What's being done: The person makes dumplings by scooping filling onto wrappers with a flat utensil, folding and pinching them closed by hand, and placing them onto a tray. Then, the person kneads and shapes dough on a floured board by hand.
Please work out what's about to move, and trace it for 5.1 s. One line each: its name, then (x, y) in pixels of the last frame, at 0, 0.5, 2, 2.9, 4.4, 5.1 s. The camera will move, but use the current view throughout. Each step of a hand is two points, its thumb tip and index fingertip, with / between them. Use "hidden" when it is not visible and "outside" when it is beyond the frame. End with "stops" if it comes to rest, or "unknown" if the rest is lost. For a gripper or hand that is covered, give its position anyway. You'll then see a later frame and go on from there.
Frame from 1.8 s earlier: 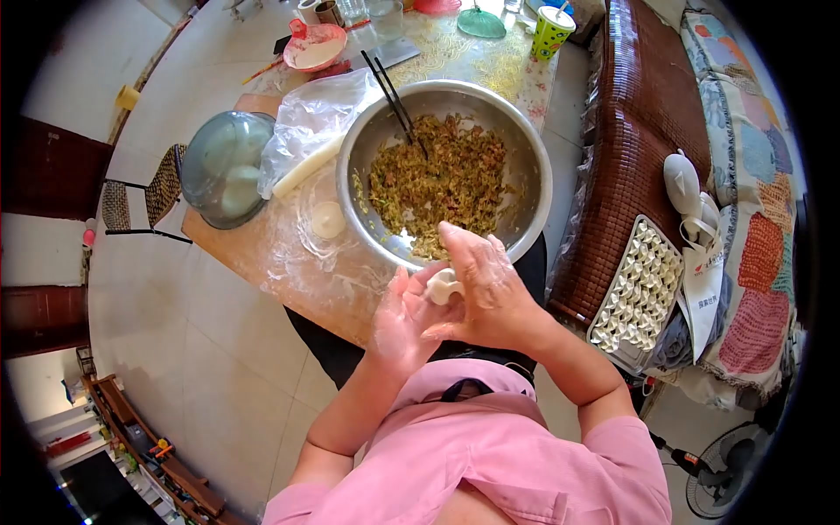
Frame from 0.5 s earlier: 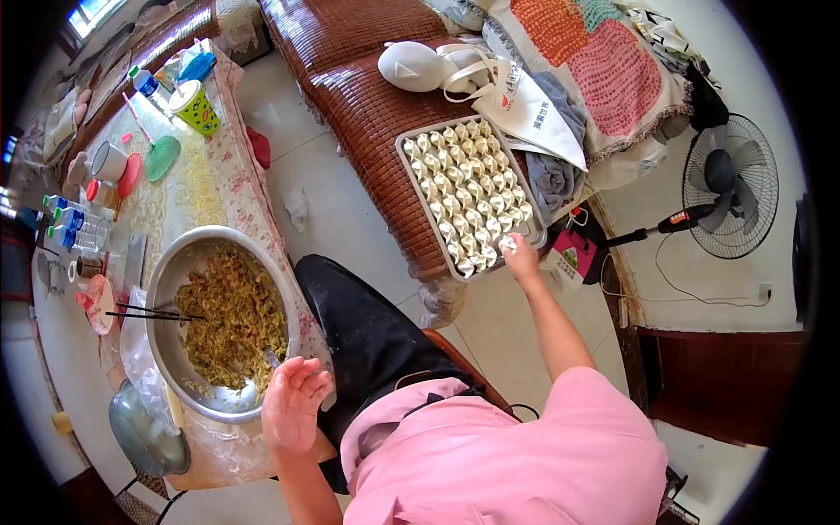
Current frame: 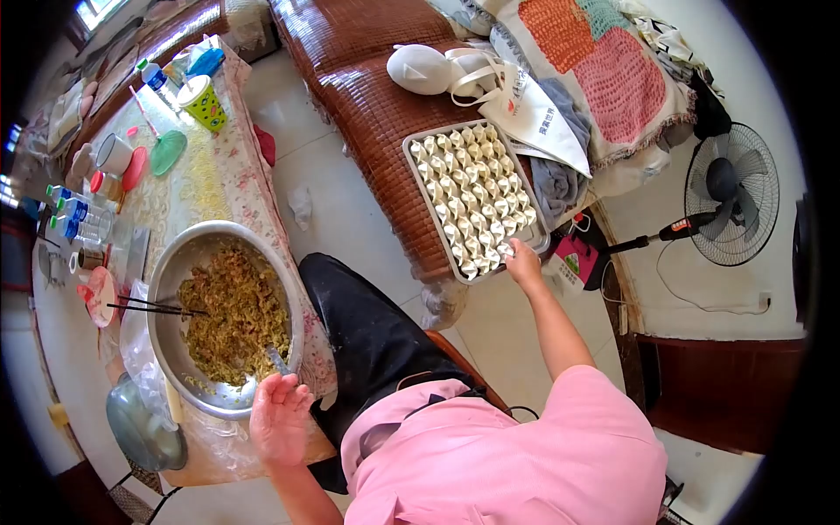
dumpling wrapper / dumpling: hidden hidden (210, 429) (274, 423) (270, 425) (266, 424)
flat metal filling spatula: (278, 361) (278, 361) (252, 335) (242, 325) (288, 416) (267, 371)
left hand: (259, 395)/(272, 375) (178, 412)/(197, 355) (206, 444)/(207, 438) (269, 424)/(258, 412) (253, 426)/(255, 404) (250, 426)/(248, 405)
right hand: (507, 255)/(511, 241) (245, 407)/(237, 401) (237, 338)/(234, 335) (232, 333)/(228, 333) (316, 431)/(298, 437) (262, 374)/(260, 372)

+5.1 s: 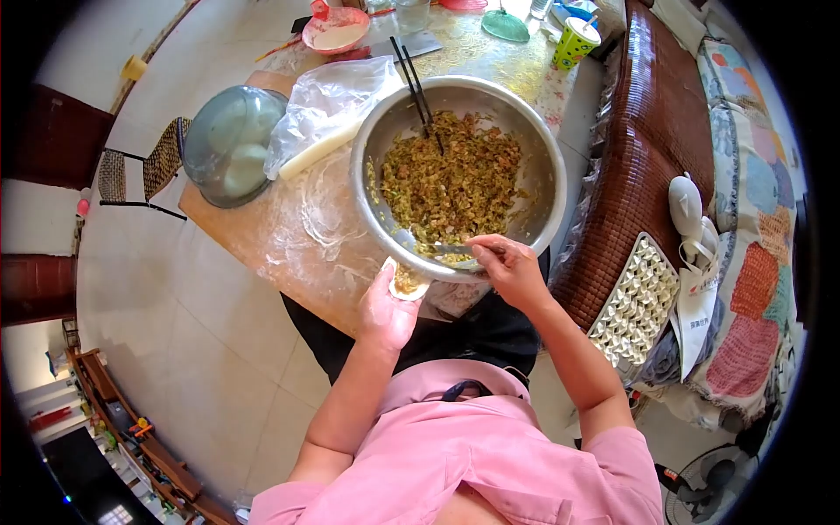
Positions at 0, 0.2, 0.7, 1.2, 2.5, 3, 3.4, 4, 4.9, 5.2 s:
dumpling wrapper / dumpling: (408, 281) (408, 280) (411, 282) (415, 284) (411, 289) (406, 293) (420, 295) (431, 288) (422, 266) (435, 261)
flat metal filling spatula: (453, 248) (452, 257) (461, 246) (457, 254) (442, 298) (487, 258) (457, 286) (466, 294) (487, 237) (485, 239)
left hand: (388, 265)/(406, 249) (387, 264)/(406, 248) (389, 265)/(409, 249) (394, 267)/(414, 253) (390, 273)/(410, 260) (382, 277)/(405, 268) (390, 272)/(422, 267) (398, 265)/(434, 262) (398, 251)/(417, 240) (412, 248)/(436, 237)
right hand: (478, 251)/(472, 247) (494, 259)/(483, 255) (495, 256)/(490, 245) (490, 258)/(484, 254) (477, 325)/(473, 315) (521, 271)/(514, 259) (509, 275)/(495, 274) (511, 281)/(498, 276) (495, 250)/(495, 239) (450, 300)/(451, 286)

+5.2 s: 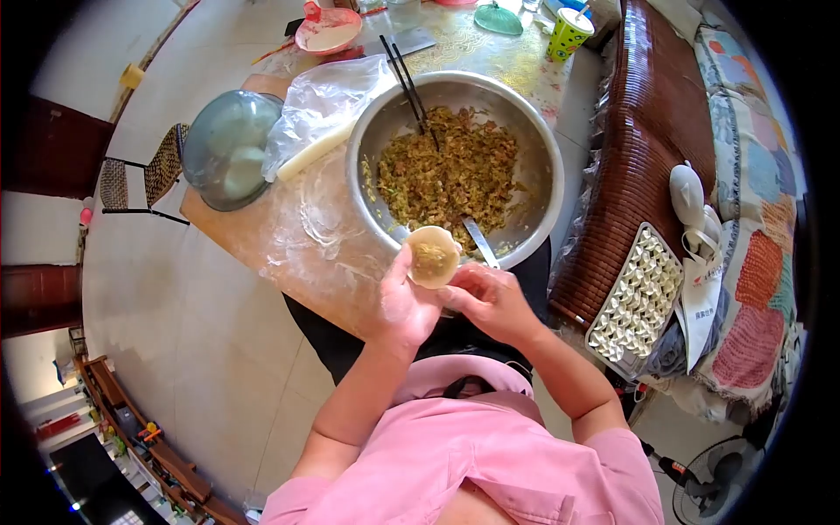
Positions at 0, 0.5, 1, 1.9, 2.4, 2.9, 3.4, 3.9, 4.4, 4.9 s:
dumpling wrapper / dumpling: (430, 256) (437, 262) (434, 257) (436, 261) (439, 255) (453, 267) (460, 252) (454, 263) (455, 270) (444, 287)
left hand: (408, 245)/(431, 232) (412, 252)/(428, 233) (424, 257)/(426, 231) (449, 271)/(436, 241) (421, 261)/(430, 245) (432, 289)/(397, 220) (444, 317)/(421, 255) (470, 291)/(408, 228) (455, 279)/(454, 243) (419, 301)/(442, 258)
right hand: (447, 295)/(448, 281) (457, 274)/(459, 268) (453, 270)/(449, 266) (458, 269)/(441, 254) (449, 274)/(445, 242) (470, 261)/(451, 246) (474, 252)/(460, 238) (474, 256)/(456, 241) (462, 272)/(444, 259) (448, 302)/(443, 258)

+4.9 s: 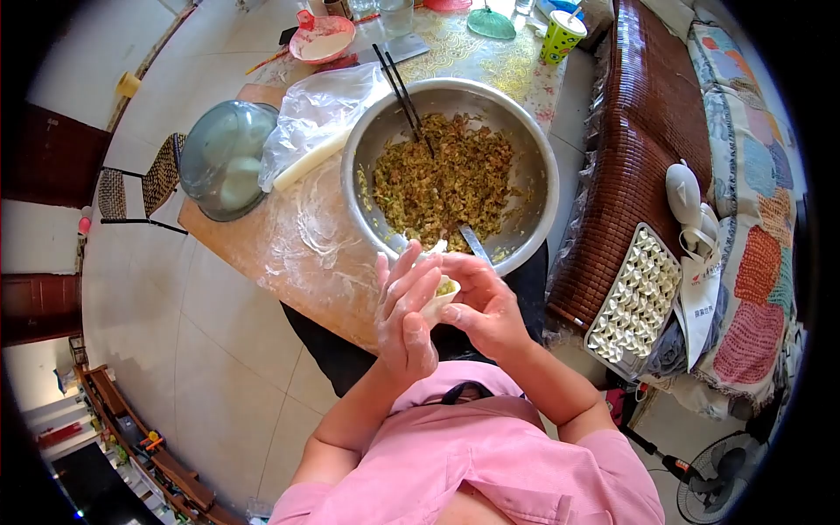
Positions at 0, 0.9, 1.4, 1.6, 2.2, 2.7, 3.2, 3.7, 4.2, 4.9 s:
dumpling wrapper / dumpling: (440, 297) (468, 325) (471, 329) (468, 330) (435, 333) (431, 326) (458, 267) (439, 278) (459, 290) (334, 265)
left hand: (415, 311)/(437, 268) (432, 338)/(475, 281) (447, 325)/(474, 277) (447, 327)/(471, 278) (423, 307)/(451, 285) (418, 297)/(442, 282) (385, 259)/(423, 236) (386, 253)/(441, 245) (431, 253)/(471, 252) (337, 280)/(329, 246)
right hand: (444, 311)/(438, 267) (462, 376)/(436, 321) (460, 349)/(444, 325) (456, 343)/(440, 331) (437, 305)/(417, 314) (432, 294)/(421, 304) (436, 305)/(442, 256) (458, 313)/(486, 230) (506, 311)/(526, 269) (517, 295)/(513, 282)

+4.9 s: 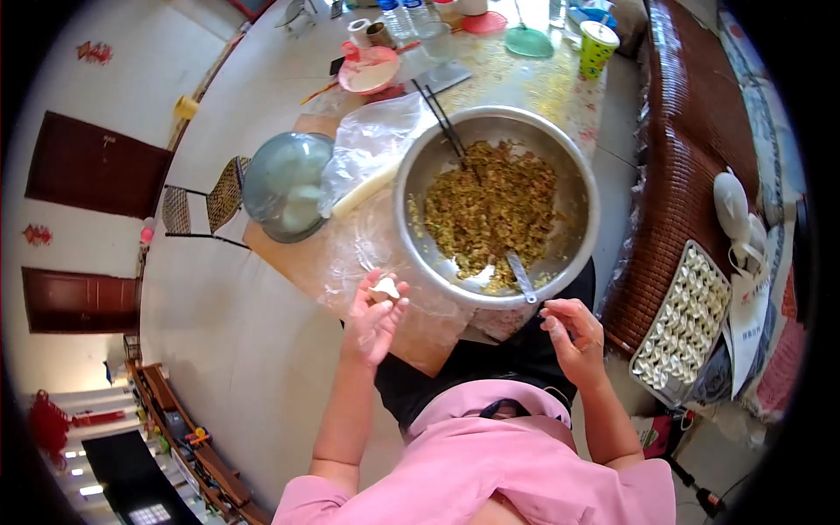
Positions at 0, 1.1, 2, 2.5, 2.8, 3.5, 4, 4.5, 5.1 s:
dumpling wrapper / dumpling: (383, 289) (372, 224) (397, 285) (371, 252) (466, 297) (672, 392) (668, 387) hidden hidden
left hand: (385, 302)/(379, 271) (378, 229)/(371, 213) (378, 310)/(373, 303) (375, 308)/(376, 307) (373, 311)/(374, 312) (416, 279)/(403, 257) (413, 276)/(409, 255) (392, 279)/(387, 265) (363, 260)/(362, 252)
right hand: (551, 321)/(548, 308) (513, 308)/(508, 299) (413, 336)/(419, 329) (374, 266)/(371, 257) (403, 297)/(403, 292) (675, 391)/(675, 384) (663, 389)/(672, 382) (677, 386)/(681, 379) (451, 288)/(441, 245)

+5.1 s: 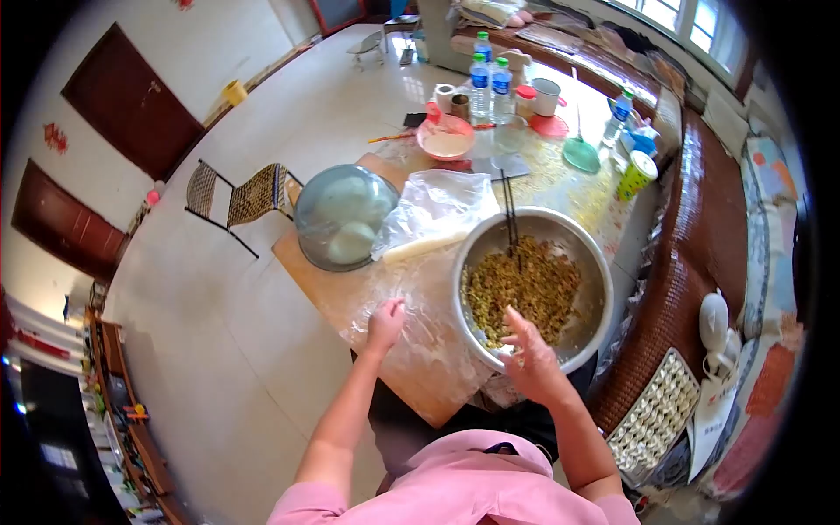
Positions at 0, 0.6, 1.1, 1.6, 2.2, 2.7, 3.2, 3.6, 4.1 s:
large steel bowl of filling: (533, 291) (533, 291) (533, 291) (533, 291) (533, 291) (552, 256) (558, 213) stops
translucent blue plastic bowl: (345, 218) (343, 214) (329, 191) (339, 200) (351, 217) stops
large lump of dough: (350, 243) (350, 243) (349, 245) (340, 286) (401, 346) (411, 352) (413, 347) (420, 332) (523, 356)
left hand: (403, 309)/(402, 302) (344, 268)/(343, 266) (319, 234)/(317, 229) (332, 252)/(330, 247) (345, 283)/(342, 271) (402, 349)/(390, 321) (413, 349)/(399, 324) (420, 320)/(403, 314) (475, 408)/(486, 383)
right hand: (504, 352)/(508, 317) (380, 321)/(380, 314) (359, 244)/(368, 234) (355, 302)/(367, 292) (464, 354)/(457, 354) (527, 307)/(516, 310) (547, 263)/(533, 270) (451, 349)/(446, 347) (540, 350)/(528, 341)

